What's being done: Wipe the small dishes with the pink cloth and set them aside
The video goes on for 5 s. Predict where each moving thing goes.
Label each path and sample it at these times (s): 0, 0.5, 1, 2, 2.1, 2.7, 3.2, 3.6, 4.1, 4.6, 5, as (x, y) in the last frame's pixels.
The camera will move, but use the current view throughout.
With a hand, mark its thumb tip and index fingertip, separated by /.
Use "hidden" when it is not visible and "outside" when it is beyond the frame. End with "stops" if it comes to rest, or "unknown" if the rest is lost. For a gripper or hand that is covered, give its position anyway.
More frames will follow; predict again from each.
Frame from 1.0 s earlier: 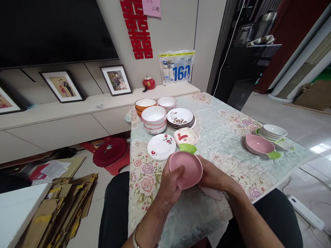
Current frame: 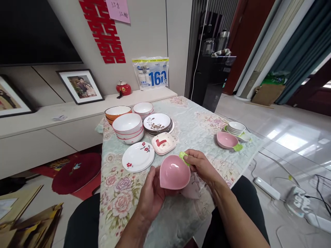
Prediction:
pink peach-shaped dish with green leaf handle: (175, 173) (223, 137) (230, 137) stops
small cream square dish with red pattern: (163, 143) (163, 143) (163, 143) (163, 143) (163, 143) (163, 143) (163, 143) (163, 143) (166, 142) (163, 165) (162, 165)
left hand: (159, 166)/(167, 167) (172, 172)/(172, 168) (173, 173)/(173, 168) (173, 173)/(172, 168) (173, 173)/(172, 168) (173, 175)/(172, 169) (173, 161)/(173, 156) (173, 160)/(174, 157) (164, 154)/(171, 155) (152, 152)/(164, 152) (150, 153)/(162, 151)
right hand: (184, 156)/(186, 160) (235, 141)/(237, 144) (240, 141)/(243, 138) (237, 141)/(238, 140) (239, 142)/(238, 141) (209, 144)/(206, 143) (169, 135)/(172, 138) (171, 139)/(173, 140) (172, 136)/(176, 139) (181, 152)/(179, 156) (182, 176)/(177, 176)

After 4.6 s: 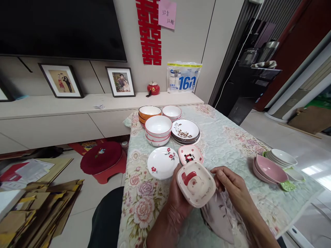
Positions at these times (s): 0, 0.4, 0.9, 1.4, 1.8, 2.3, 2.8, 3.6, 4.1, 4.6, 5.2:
pale pink cloth: (220, 215) (217, 222) (200, 171) (193, 182) (193, 175) (204, 189) (201, 181) (211, 188) (201, 175) (210, 186) (204, 188)
small cream square dish with red pattern: (196, 184) (193, 183) (195, 187) (193, 193) (194, 197) (204, 203) (210, 210) (209, 200) (207, 204) (207, 201) (200, 188)
left hand: (182, 163)/(195, 167) (180, 164)/(193, 165) (187, 163)/(201, 163) (188, 165)/(200, 171) (196, 169)/(202, 174) (200, 172)/(212, 171) (213, 193)/(217, 186) (214, 190)/(218, 181) (212, 191)/(211, 185) (213, 199)/(214, 178) (206, 184)/(203, 168)
right hand: (215, 173)/(210, 176) (212, 202)/(205, 199) (206, 178)/(204, 178) (192, 188)/(195, 197) (194, 173)/(194, 173) (205, 167)/(202, 172) (204, 171)/(202, 179) (212, 167)/(212, 176) (206, 165)/(206, 176) (212, 166)/(215, 179) (208, 170)/(206, 168)

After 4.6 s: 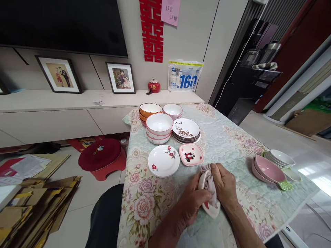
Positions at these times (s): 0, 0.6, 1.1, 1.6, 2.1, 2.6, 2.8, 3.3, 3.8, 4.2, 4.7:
pale pink cloth: (210, 185) (204, 186) (204, 173) (201, 180) (197, 185) (199, 182) (201, 177) (194, 168) (209, 176) (204, 172) (197, 178)
small cream square dish with red pattern: (208, 199) (201, 186) (198, 181) (200, 189) (197, 189) (199, 187) (201, 190) (206, 197) (204, 187) (204, 191) (202, 194)
left hand: (213, 197)/(215, 177) (207, 182)/(204, 167) (202, 174)/(201, 162) (197, 170)/(205, 167) (193, 171)/(197, 166) (195, 170)/(200, 174) (197, 170)/(202, 167) (207, 181)/(207, 167) (204, 189)/(201, 165) (206, 186)/(206, 172) (207, 183)/(209, 177)
right hand: (212, 165)/(215, 177) (208, 169)/(206, 167) (202, 181)/(197, 174) (205, 192)/(201, 200) (197, 185)/(190, 179) (202, 190)/(203, 197) (205, 179)/(203, 182) (202, 172)/(193, 165) (209, 173)/(207, 178) (212, 177)/(207, 172) (206, 180)/(198, 175)

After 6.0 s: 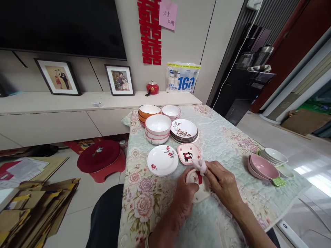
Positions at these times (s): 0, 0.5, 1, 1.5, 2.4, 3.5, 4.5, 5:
pale pink cloth: (201, 166) (207, 171) (192, 173) (190, 175) (189, 157) (206, 174) (194, 172) (191, 183)
small cream square dish with red pattern: (199, 185) (200, 184) (194, 181) (192, 182) (193, 179) (195, 178) (192, 187) (192, 182)
left hand: (200, 190)/(202, 171) (192, 166)/(200, 163) (187, 163)/(199, 162) (185, 163)/(195, 160) (193, 182)/(193, 168) (195, 183)/(195, 164) (194, 167)/(196, 168) (191, 166)/(193, 170)
right hand: (207, 170)/(200, 165) (212, 175)/(211, 173) (193, 180)/(193, 187) (193, 176)/(192, 179) (192, 157)/(189, 158) (202, 164)/(198, 166) (194, 178)/(193, 179) (197, 186)/(198, 193)

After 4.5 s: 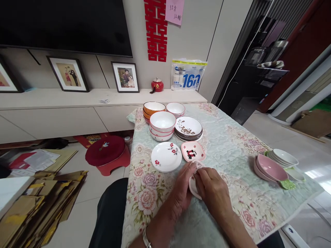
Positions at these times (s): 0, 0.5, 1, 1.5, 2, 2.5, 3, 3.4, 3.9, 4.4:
pale pink cloth: (198, 169) (195, 180) (194, 182) (197, 165) (210, 170) (207, 160) (212, 176) (200, 164) (193, 177) (194, 179)
small cream square dish with red pattern: (195, 184) (195, 179) (196, 181) (203, 194) (203, 183) (201, 181) (196, 175) (195, 185) hidden hidden
left hand: (198, 165)/(200, 166) (195, 163)/(197, 167) (196, 164)/(196, 168) (207, 177)/(208, 174) (206, 184)/(203, 161) (201, 183)/(204, 165) (194, 167)/(196, 161) (195, 164)/(200, 168) unknown
right hand: (198, 175)/(196, 177) (201, 183)/(201, 190) (197, 188)/(199, 198) (206, 171)/(199, 164) (211, 170)/(208, 170) (212, 169)/(208, 168) (213, 176)/(212, 183) (197, 174)/(194, 176) (199, 175)/(197, 177) (202, 180)/(200, 186)

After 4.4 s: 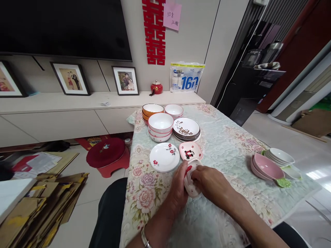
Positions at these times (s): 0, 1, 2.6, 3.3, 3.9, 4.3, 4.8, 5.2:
pale pink cloth: (191, 178) (188, 174) (194, 165) (202, 164) (195, 167) (203, 159) (197, 168) (204, 162)
small cream square dish with red pattern: hidden (191, 182) hidden (200, 182) (202, 188) (195, 176) (199, 184) (192, 172)
right hand: (199, 180)/(197, 185) (190, 174)/(191, 180) (199, 169)/(199, 172) (204, 165)/(205, 172) (201, 169)/(197, 171) (202, 162)/(206, 171) (204, 168)/(202, 171) (201, 163)/(204, 171)

